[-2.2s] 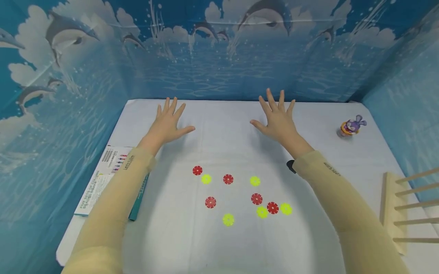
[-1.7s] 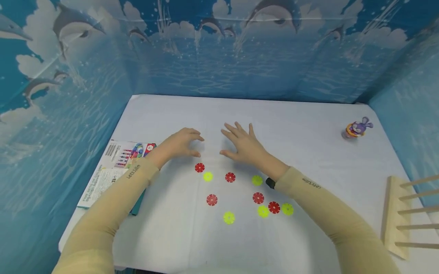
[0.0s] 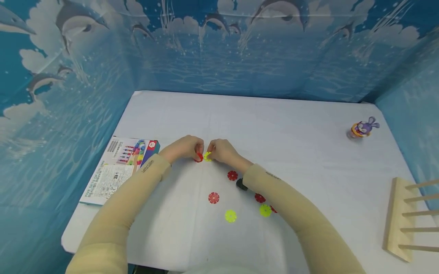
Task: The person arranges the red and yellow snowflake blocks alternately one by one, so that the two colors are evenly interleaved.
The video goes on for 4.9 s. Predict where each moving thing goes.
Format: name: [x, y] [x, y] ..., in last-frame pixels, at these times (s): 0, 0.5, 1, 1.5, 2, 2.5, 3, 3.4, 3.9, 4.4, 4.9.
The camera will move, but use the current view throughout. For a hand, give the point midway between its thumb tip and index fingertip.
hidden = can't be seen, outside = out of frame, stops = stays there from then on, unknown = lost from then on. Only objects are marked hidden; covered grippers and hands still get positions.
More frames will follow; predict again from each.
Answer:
red snowflake block: [233, 175] [233, 175] [233, 175] [233, 175] [233, 175] [232, 176] [232, 177] [225, 162] [219, 155] stops
left hand: [206, 157] [205, 156] [206, 156] [211, 155] [211, 155] [212, 155] [213, 155] [213, 155] [213, 155] [213, 155] [221, 154]
right hand: [215, 156] [215, 155] [215, 156] [216, 155] [220, 154] [239, 175] [238, 176] [231, 160] [225, 153] stops

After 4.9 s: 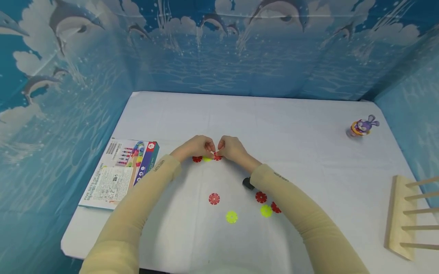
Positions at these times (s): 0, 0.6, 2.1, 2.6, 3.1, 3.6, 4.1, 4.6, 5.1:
yellow snowflake block: [232, 217] [232, 217] [232, 217] [231, 217] [233, 219] [232, 190] [227, 152] [228, 155] [227, 156]
left hand: [220, 155] [221, 155] [221, 154] [221, 154] [222, 154] [223, 154] [223, 155] [224, 156] [229, 154]
right hand: [225, 152] [225, 152] [226, 204] [236, 218] [236, 221] [238, 189] [233, 151] [236, 154] [237, 155]

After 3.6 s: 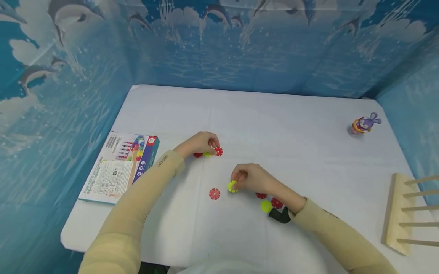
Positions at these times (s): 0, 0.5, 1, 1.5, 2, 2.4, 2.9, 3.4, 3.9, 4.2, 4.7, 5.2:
yellow snowflake block: [233, 186] [228, 149] [229, 151] stops
red snowflake block: [215, 194] [215, 194] [215, 194] [215, 194] [215, 194] [215, 194] [215, 194] [215, 194] [214, 195] [214, 196] [215, 196] [233, 165]
left hand: [224, 151] [224, 152] [224, 152] [230, 151] stops
right hand: [239, 185] [234, 148] [237, 150] [237, 152] [238, 151] [242, 152] [227, 180] [217, 199] [218, 196] [218, 198] [220, 198] [239, 164]

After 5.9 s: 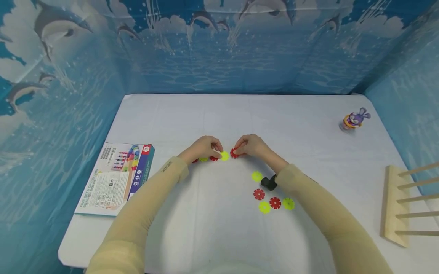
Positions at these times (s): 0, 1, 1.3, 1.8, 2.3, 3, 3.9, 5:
yellow snowflake block: [257, 177] [257, 177] [257, 177] [257, 177] [257, 177] [257, 177] [257, 176] [252, 163]
left hand: [228, 155] [229, 154] [234, 154] [239, 155] stops
right hand: [242, 150] [241, 154] [241, 154] [243, 153] [244, 152] [258, 168] [262, 178] [259, 162]

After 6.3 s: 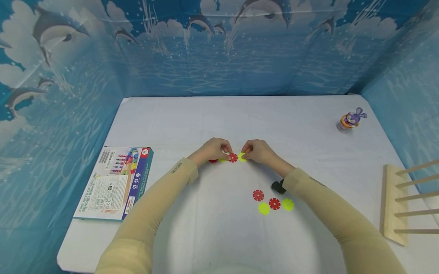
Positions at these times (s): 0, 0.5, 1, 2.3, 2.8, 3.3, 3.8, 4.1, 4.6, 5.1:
red snowflake block: [258, 195] [258, 195] [258, 195] [258, 195] [258, 194] [258, 194] [259, 193] [259, 194] [257, 173] [253, 157]
left hand: [237, 157] [243, 156] [247, 156] stops
right hand: [250, 156] [250, 156] [252, 154] [262, 191] [262, 195] [262, 196] [262, 196] [264, 196] [264, 171] [259, 155]

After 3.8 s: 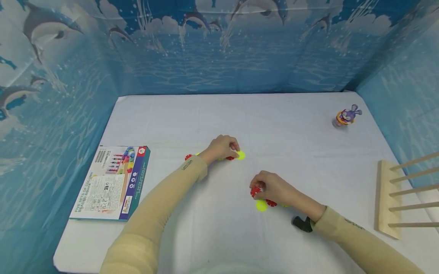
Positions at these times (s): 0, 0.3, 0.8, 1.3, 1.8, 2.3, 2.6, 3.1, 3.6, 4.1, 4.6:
red snowflake block: [256, 191] [256, 192] [254, 170] [250, 155] stops
left hand: [245, 154] [245, 154] [245, 154] [245, 154] [245, 153] [245, 153] [246, 152] [250, 151] [254, 152] stops
right hand: [260, 194] [261, 194] [261, 169] [256, 153] [257, 152] [257, 152] [258, 152] [258, 151] [258, 151] [263, 152] [277, 167]

